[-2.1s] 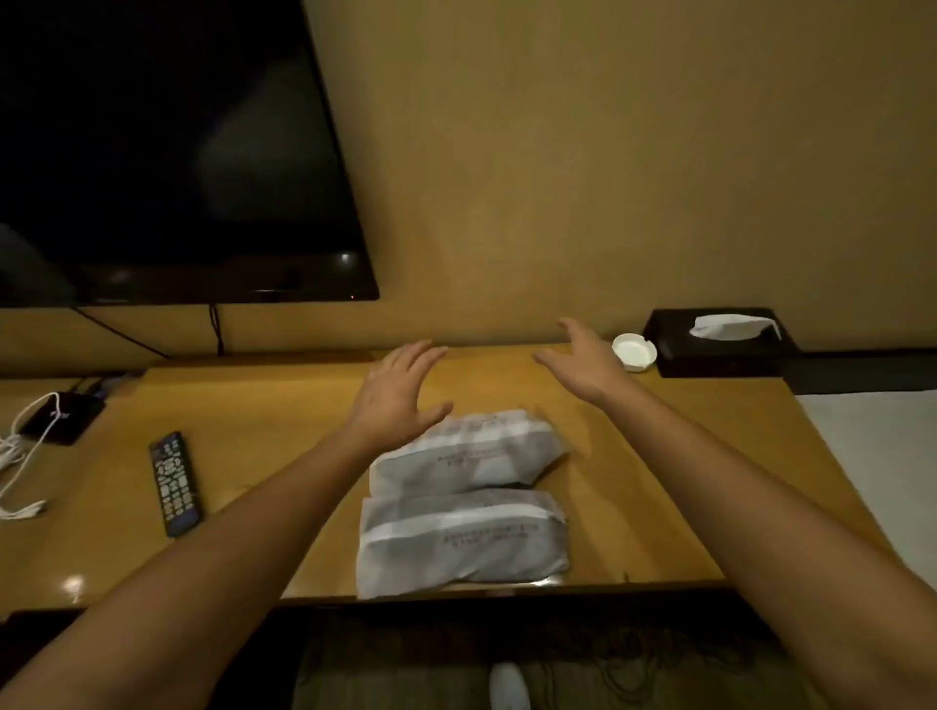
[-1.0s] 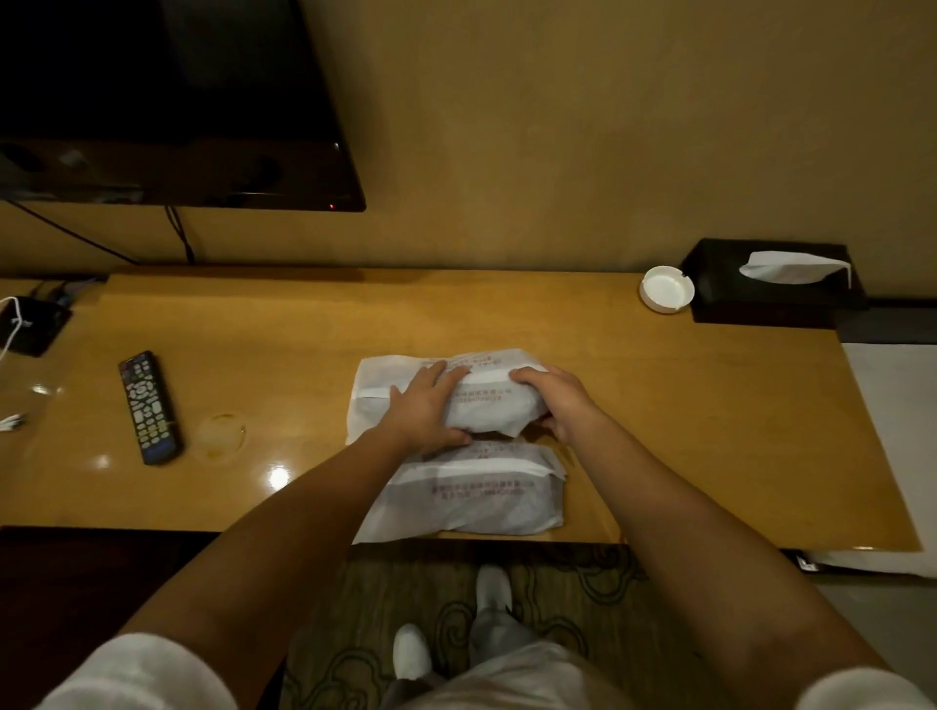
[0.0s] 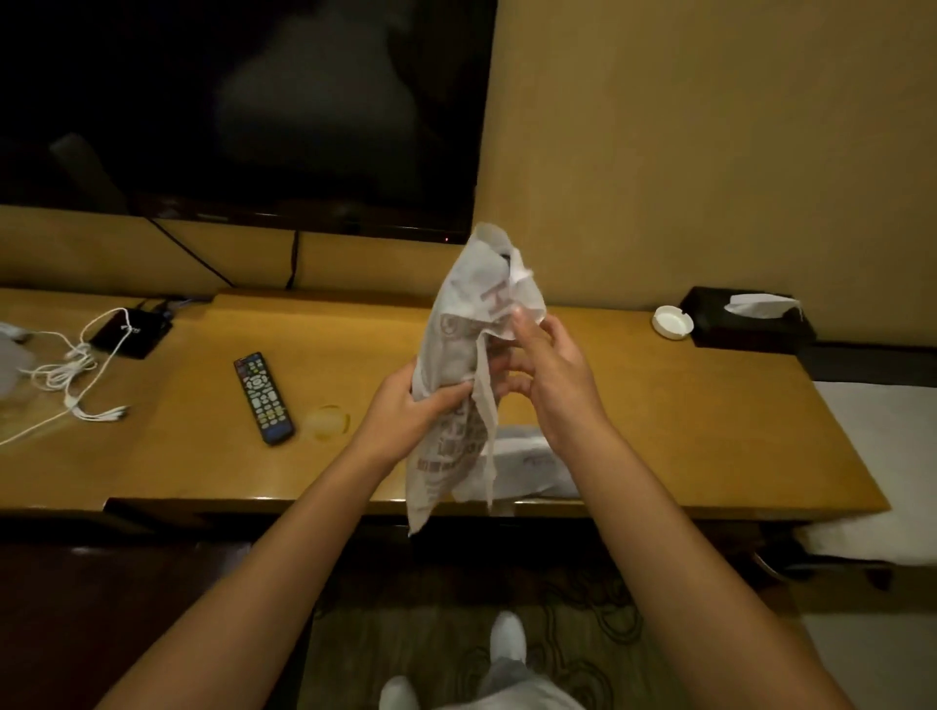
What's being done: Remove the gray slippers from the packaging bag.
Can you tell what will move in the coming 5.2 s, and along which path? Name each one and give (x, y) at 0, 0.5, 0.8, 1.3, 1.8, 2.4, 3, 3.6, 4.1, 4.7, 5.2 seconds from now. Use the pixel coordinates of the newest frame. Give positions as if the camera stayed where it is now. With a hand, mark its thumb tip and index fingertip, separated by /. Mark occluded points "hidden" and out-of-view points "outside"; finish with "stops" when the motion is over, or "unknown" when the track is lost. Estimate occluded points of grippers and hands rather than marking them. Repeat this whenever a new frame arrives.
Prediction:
white printed slipper bag: (461, 366) (425, 456) (409, 463) (420, 494) (416, 565) (411, 504) (416, 509) (365, 423) (348, 409) (387, 426) (388, 425)
pair of gray slippers: hidden hidden (483, 330) (469, 384) (475, 383) (482, 381) (513, 387) (581, 376) (537, 401) (514, 419) (502, 426)
left hand: (468, 385)/(467, 364) (426, 456)/(443, 425) (410, 470)/(447, 436) (426, 478)/(446, 450) (446, 531)/(439, 516) (422, 469)/(438, 449) (424, 498)/(436, 474) (338, 413)/(349, 408) (313, 393)/(303, 389) (373, 428)/(341, 412) (437, 367)/(429, 360)
right hand: (507, 311)/(507, 315) (548, 333)/(557, 356) (573, 338)/(585, 321) (458, 410)/(441, 365) (467, 537)/(448, 474) (479, 398)/(491, 379) (535, 320)/(539, 324) (642, 310)/(648, 316) (579, 335)/(584, 343) (544, 348)/(548, 352) (529, 349)/(533, 355)

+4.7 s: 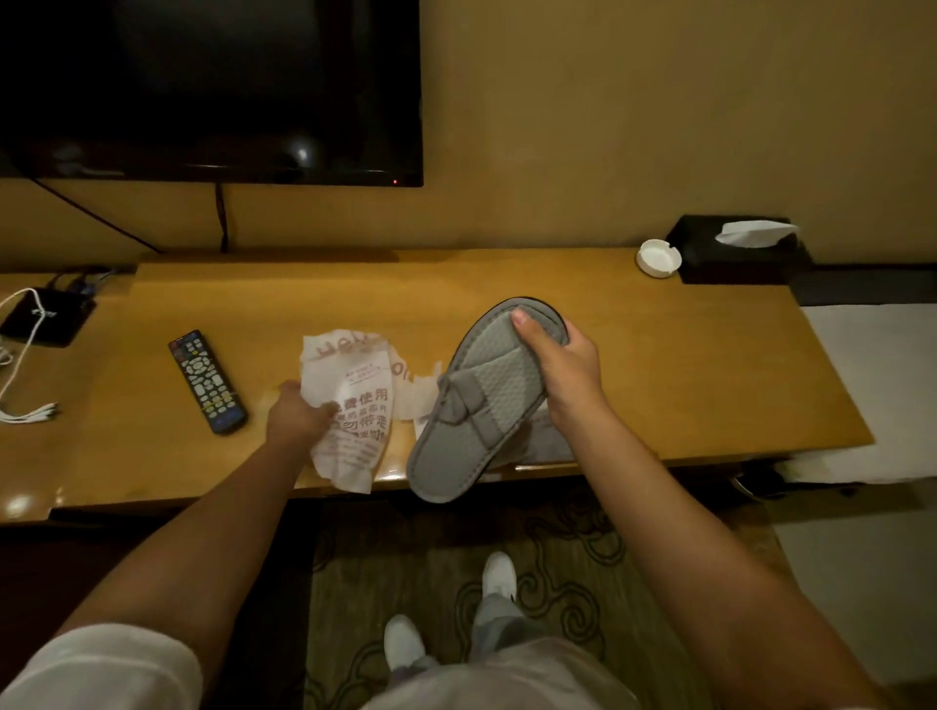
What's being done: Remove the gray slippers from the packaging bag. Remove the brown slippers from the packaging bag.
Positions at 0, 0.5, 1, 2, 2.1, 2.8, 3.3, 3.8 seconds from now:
white printed slipper bag: (351, 403) (339, 418) (320, 406) stops
white printed slipper bag: (527, 442) (527, 442) (527, 442) (513, 388) (508, 388) (517, 363) (526, 379) (483, 393)
pair of gray slippers: (483, 398) (468, 412) (425, 440) (400, 440) (394, 442) (395, 435) (391, 399) (390, 413)
left hand: (335, 407)/(299, 392) (391, 346)/(384, 335) (432, 404)/(425, 401) (398, 407)/(386, 430) (385, 406)/(372, 434) (387, 406)/(359, 420) (382, 366)/(351, 378) (395, 334)/(404, 363)
right hand: (513, 317)/(519, 317) (494, 322)/(501, 324) (525, 392)/(506, 419) (499, 393)/(512, 406) (517, 401)/(544, 412) (512, 367)/(522, 370) (537, 387)/(539, 380) (500, 395)/(501, 381)

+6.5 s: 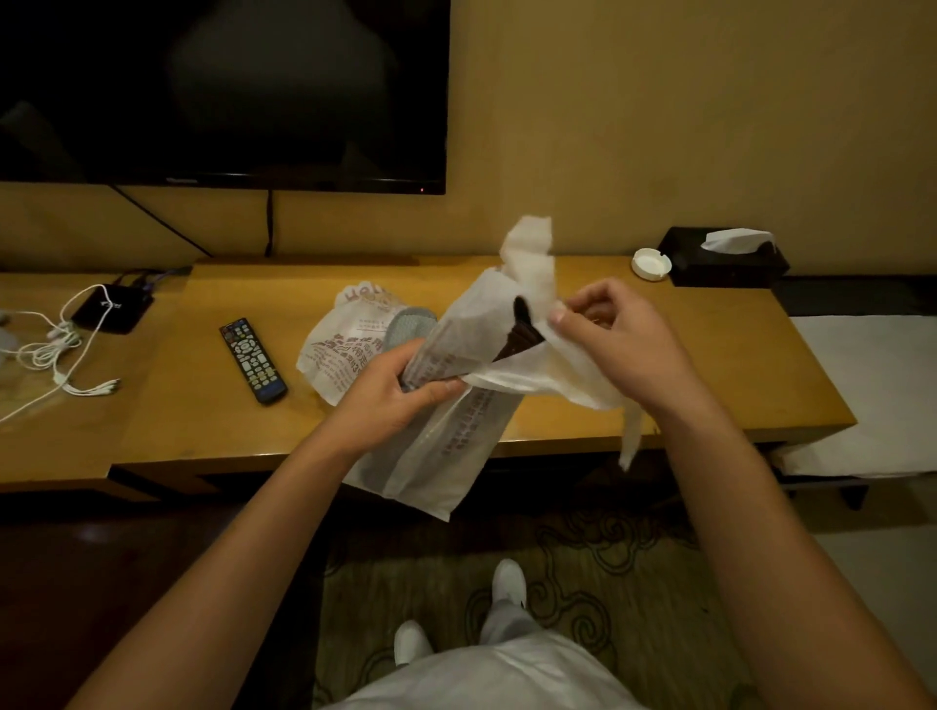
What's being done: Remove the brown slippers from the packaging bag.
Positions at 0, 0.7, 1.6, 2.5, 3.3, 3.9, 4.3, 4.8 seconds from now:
white printed slipper bag: (461, 392) (471, 410) (487, 425) (451, 435) (427, 456) (404, 414) (536, 426) (541, 321)
pair of brown slippers: (518, 334) (531, 335) (557, 363) (522, 359) (529, 330) (528, 398) (484, 418) (491, 370)
left hand: (461, 377)/(463, 352) (477, 379)/(478, 363) (493, 395)/(503, 374) (475, 391)/(479, 375) (445, 417)/(452, 393) (387, 356)/(402, 321) (483, 356)/(493, 362) (476, 315)/(482, 317)
right hand: (553, 301)/(565, 310) (551, 292)/(574, 278) (546, 289)/(526, 290) (520, 333)/(516, 320) (586, 254)/(600, 256) (540, 284)/(553, 279) (493, 299)/(500, 306) (527, 348)/(511, 359)

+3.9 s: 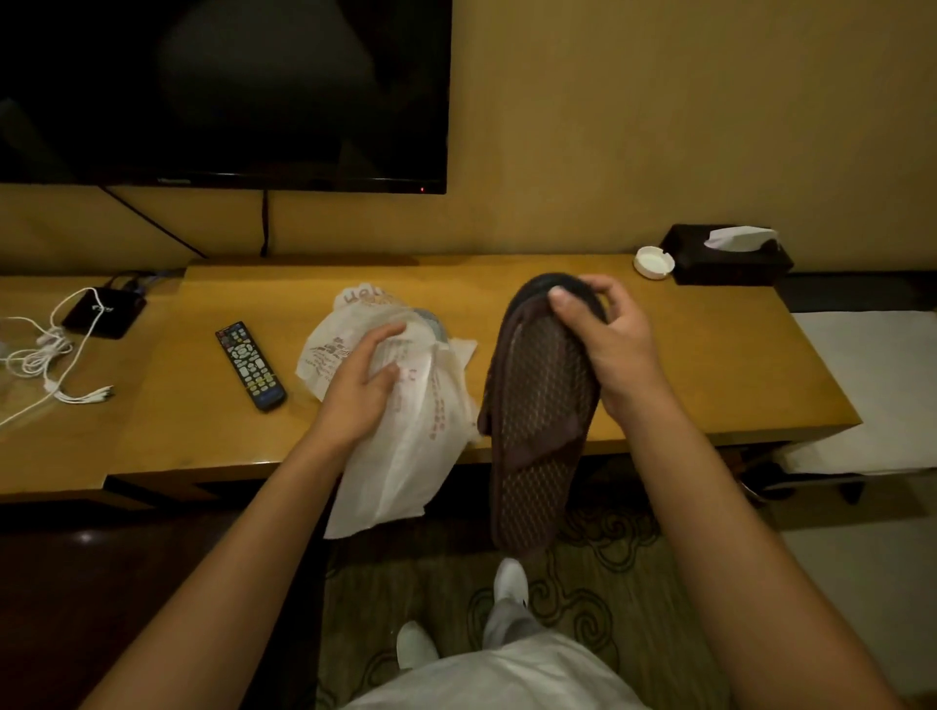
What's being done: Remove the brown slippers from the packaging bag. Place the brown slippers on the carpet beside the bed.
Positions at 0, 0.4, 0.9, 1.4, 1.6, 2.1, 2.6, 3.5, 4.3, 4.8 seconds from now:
white printed slipper bag: (410, 425) (547, 438) (548, 326) (586, 306) (576, 350) stops
pair of gray slippers: (430, 322) (430, 322) (430, 322) (430, 322) (430, 322) (430, 322) (430, 322) (422, 371) (379, 352) (261, 521)
pair of brown slippers: (539, 410) (493, 430) (498, 378) (498, 357) (491, 365) (501, 356) (488, 383) (506, 406) (477, 343) (360, 505)
left hand: (391, 365)/(406, 328) (492, 366)/(501, 372) (482, 322)/(488, 323) (481, 302)/(485, 308) (473, 309)/(477, 315) (483, 295)/(482, 304) (433, 326)/(456, 334) (438, 397)/(414, 393) (401, 414)/(386, 372) (309, 571)/(331, 544)
right hand: (552, 293)/(564, 286) (501, 307)/(508, 312) (534, 354)/(517, 365) (599, 307)/(601, 286) (593, 363)/(608, 352) (527, 301)/(522, 309) (477, 365)/(479, 356) (499, 386)/(512, 377) (493, 336)/(466, 336) (372, 481)/(338, 480)

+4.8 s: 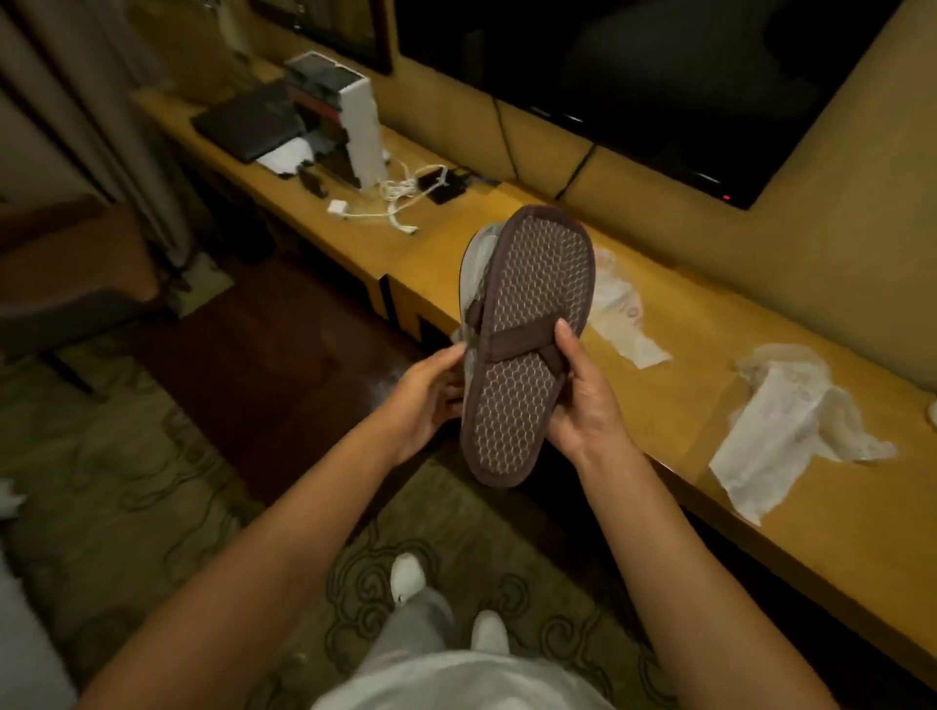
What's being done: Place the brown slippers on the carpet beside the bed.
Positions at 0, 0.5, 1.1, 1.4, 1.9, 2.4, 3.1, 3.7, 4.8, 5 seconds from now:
pair of gray slippers: (473, 300) (48, 497) outside outside outside outside outside outside outside outside
pair of brown slippers: (526, 343) (104, 451) outside outside outside outside outside outside outside outside
left hand: (471, 355)/(488, 360) (44, 451)/(42, 426) outside outside outside outside outside outside outside outside
right hand: (546, 327)/(522, 322) (72, 433)/(113, 418) outside outside outside outside outside outside outside outside

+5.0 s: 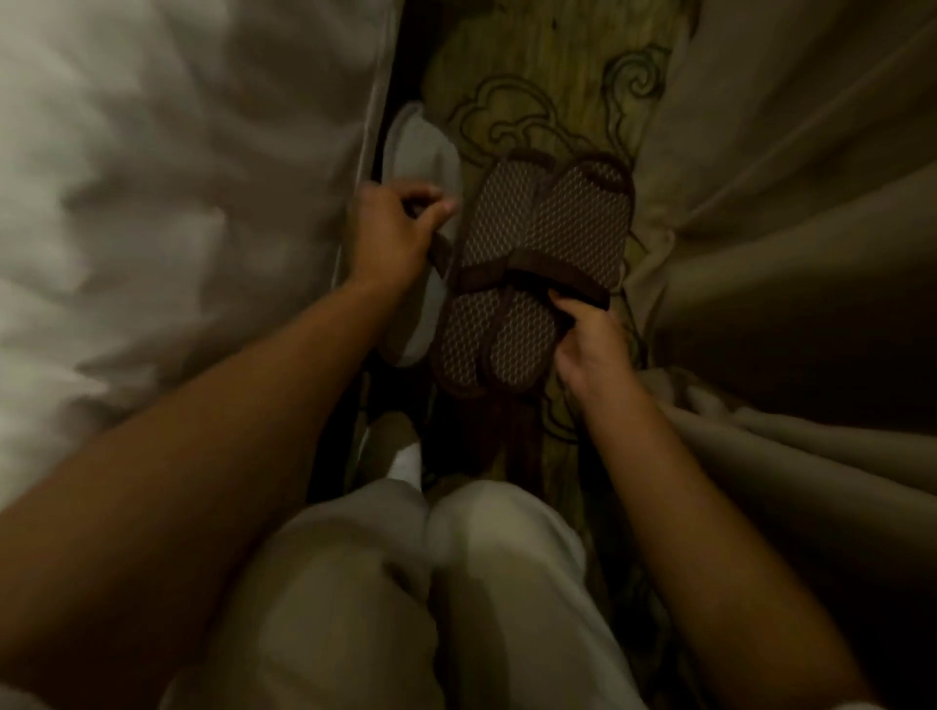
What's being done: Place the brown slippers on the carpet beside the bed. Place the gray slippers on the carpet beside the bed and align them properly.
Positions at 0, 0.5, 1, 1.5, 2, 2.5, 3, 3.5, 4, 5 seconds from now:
pair of gray slippers: (417, 234) (433, 219) (427, 240) (431, 246) (432, 247) (433, 203) hidden hidden hidden hidden
pair of brown slippers: (527, 272) (496, 309) (480, 315) (482, 323) (476, 308) (488, 328) (488, 328) (488, 328) hidden hidden
left hand: (450, 204)/(444, 201) (444, 209)/(452, 199) (436, 238)/(441, 231) (438, 244)/(445, 240) (440, 247)/(448, 242) (455, 167)/(468, 164) unknown
right hand: (546, 307)/(561, 282) (496, 332)/(499, 324) (461, 338)/(450, 344) (463, 363)/(450, 366) (464, 355)/(455, 370) (508, 338)/(501, 350) unknown

